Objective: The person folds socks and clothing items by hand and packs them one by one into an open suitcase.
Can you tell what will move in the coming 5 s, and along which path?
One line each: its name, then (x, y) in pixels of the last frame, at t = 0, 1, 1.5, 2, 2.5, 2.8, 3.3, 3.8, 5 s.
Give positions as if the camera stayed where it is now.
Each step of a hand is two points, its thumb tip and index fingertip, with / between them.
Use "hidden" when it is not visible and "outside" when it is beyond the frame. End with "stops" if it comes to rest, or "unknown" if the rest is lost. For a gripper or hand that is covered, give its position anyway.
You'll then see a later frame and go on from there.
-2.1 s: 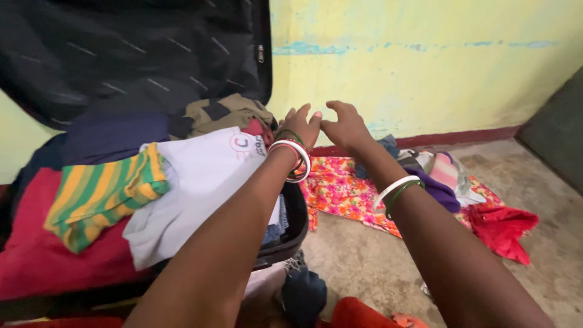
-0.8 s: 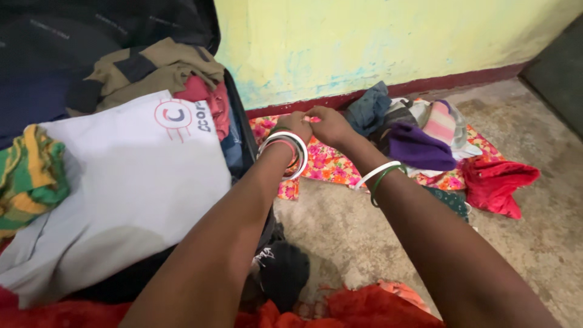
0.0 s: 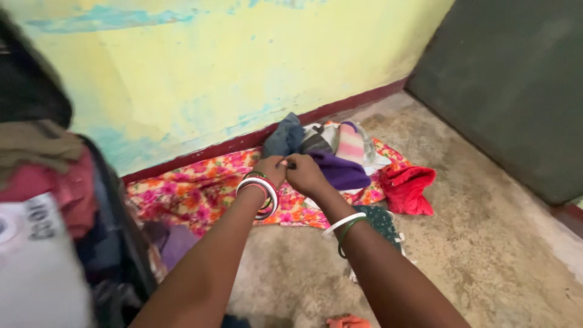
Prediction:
purple knit pants with pink stripes: (341, 167) (344, 170) (302, 161) (295, 177) (220, 160) (239, 147) (240, 159) (204, 148) (220, 145)
left hand: (286, 160)/(288, 159) (296, 178)/(291, 159) (287, 148)/(282, 120) (266, 133)/(255, 125) (230, 98)/(221, 67) (211, 81)/(192, 38) (245, 32)/(219, 14) (214, 30)/outside (234, 79)/(249, 41)
right hand: (281, 166)/(284, 161) (306, 162)/(300, 157) (320, 119)/(312, 121) (335, 94)/(327, 79) (256, 119)/(261, 86) (251, 75)/(287, 71) (235, 25)/(254, 59) (213, 4)/(219, 26) outside/(264, 4)

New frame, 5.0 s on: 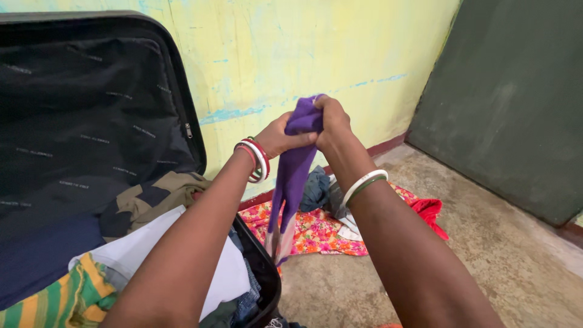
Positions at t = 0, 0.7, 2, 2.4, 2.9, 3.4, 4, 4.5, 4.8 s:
purple knit pants with pink stripes: (292, 175) (298, 169) (289, 172) (292, 166) (272, 160) (276, 173) (285, 159) (286, 158) (279, 156)
left hand: (312, 136)/(310, 120) (294, 123)/(307, 131) (258, 100)/(269, 119) (266, 112)/(263, 130) (255, 103)/(258, 119) (248, 101)/(257, 112) (268, 113)/(273, 115) (266, 111)/(271, 117) (265, 108)/(270, 114)
right hand: (318, 101)/(315, 104) (309, 85)/(311, 80) (296, 98)/(291, 108) (303, 93)/(297, 101) (287, 111)/(286, 115) (285, 128)/(286, 128) (292, 123)/(295, 126) (292, 119)/(313, 99) (295, 131)/(308, 100)

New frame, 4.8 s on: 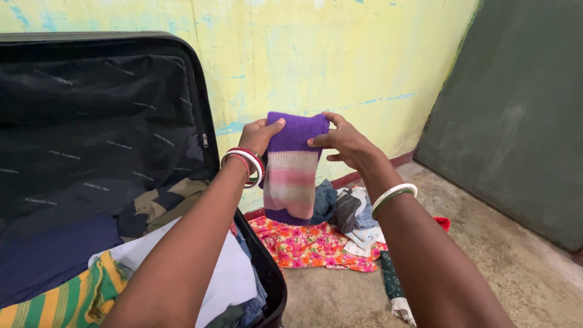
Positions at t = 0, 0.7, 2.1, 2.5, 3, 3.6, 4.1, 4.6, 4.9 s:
purple knit pants with pink stripes: (292, 167) (294, 166) (282, 158) (257, 153) (208, 170) (116, 190) (130, 237) (162, 233) (156, 239)
left hand: (282, 121)/(286, 126) (283, 106)/(290, 113) (277, 130)/(278, 130) (239, 117)/(242, 124) (158, 147)/(151, 132) (71, 207)/(82, 172) (99, 220)/(110, 215) (150, 222)/(140, 209) (141, 217)/(133, 213)
right hand: (310, 143)/(322, 114) (312, 129)/(320, 114) (288, 146)/(292, 136) (268, 157)/(265, 146) (224, 175)/(219, 154) (149, 204)/(134, 172) (158, 250)/(132, 230) (171, 202)/(164, 195) (169, 207)/(164, 196)

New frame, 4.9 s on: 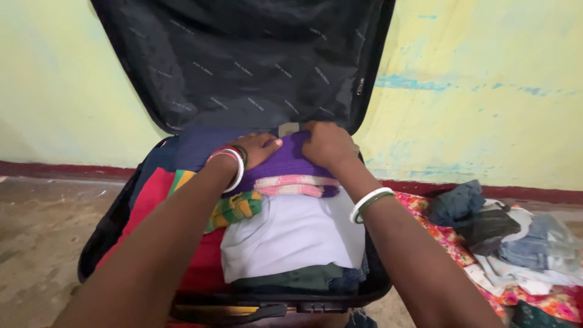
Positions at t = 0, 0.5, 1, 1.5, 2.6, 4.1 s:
purple knit pants with pink stripes: (287, 167) (287, 165) (288, 161) (291, 163) (290, 175) (295, 188)
left hand: (282, 142)/(275, 136) (275, 136)/(268, 138) (272, 131)/(264, 127) (275, 135)/(269, 130) (287, 155)/(281, 139) (303, 150)/(289, 127)
right hand: (309, 142)/(306, 130) (302, 134)/(305, 129) (299, 136)/(297, 131) (298, 137)/(297, 130) (306, 156)/(307, 137) (309, 168)/(320, 142)

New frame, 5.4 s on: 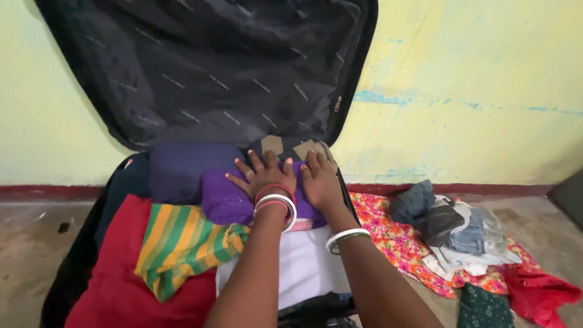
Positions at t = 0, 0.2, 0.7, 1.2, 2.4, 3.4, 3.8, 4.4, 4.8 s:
purple knit pants with pink stripes: (248, 199) (251, 199) (251, 196) (243, 191) (236, 190) stops
dark green printed garment with cream trim: (483, 307) (483, 307) (483, 307) (483, 307) (483, 307) (483, 307) (496, 326) (483, 316) (465, 326)
left hand: (289, 159)/(266, 149) (290, 163)/(268, 152) (297, 165)/(280, 147) (305, 171)/(296, 157) (454, 192)/(447, 184) (492, 297)/(484, 294) outside (458, 327)/(460, 319) (456, 297)/(469, 300)
right hand: (305, 166)/(312, 150) (305, 167)/(313, 151) (309, 169)/(315, 154) (311, 173)/(319, 155) (434, 200)/(428, 196) (482, 297)/(477, 298) outside outside (485, 312)/(479, 306)

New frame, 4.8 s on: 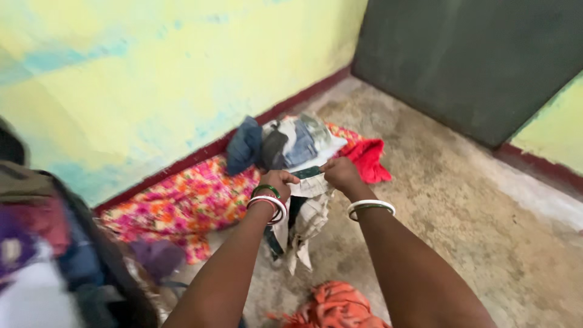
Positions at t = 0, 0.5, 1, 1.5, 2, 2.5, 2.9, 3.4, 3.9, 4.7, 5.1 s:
dark green printed garment with cream trim: (299, 210) (213, 241) outside outside outside outside outside (22, 238) outside (9, 220) outside
left hand: (284, 186)/(297, 181) (199, 122)/(224, 121) (120, 116)/(116, 94) (57, 30)/(58, 29) (0, 21)/outside (89, 16)/(101, 27) (151, 62)/(148, 42) (160, 46)/(144, 64) (146, 43)/(163, 23) (97, 3)/outside (98, 7)/(116, 18)
right hand: (328, 176)/(323, 172) (268, 129)/(275, 127) (166, 19)/(184, 17) outside (32, 34)/(25, 8) (85, 29)/outside (178, 32)/(188, 31) (182, 4)/(221, 7) (146, 42)/outside (175, 19)/outside (114, 15)/outside

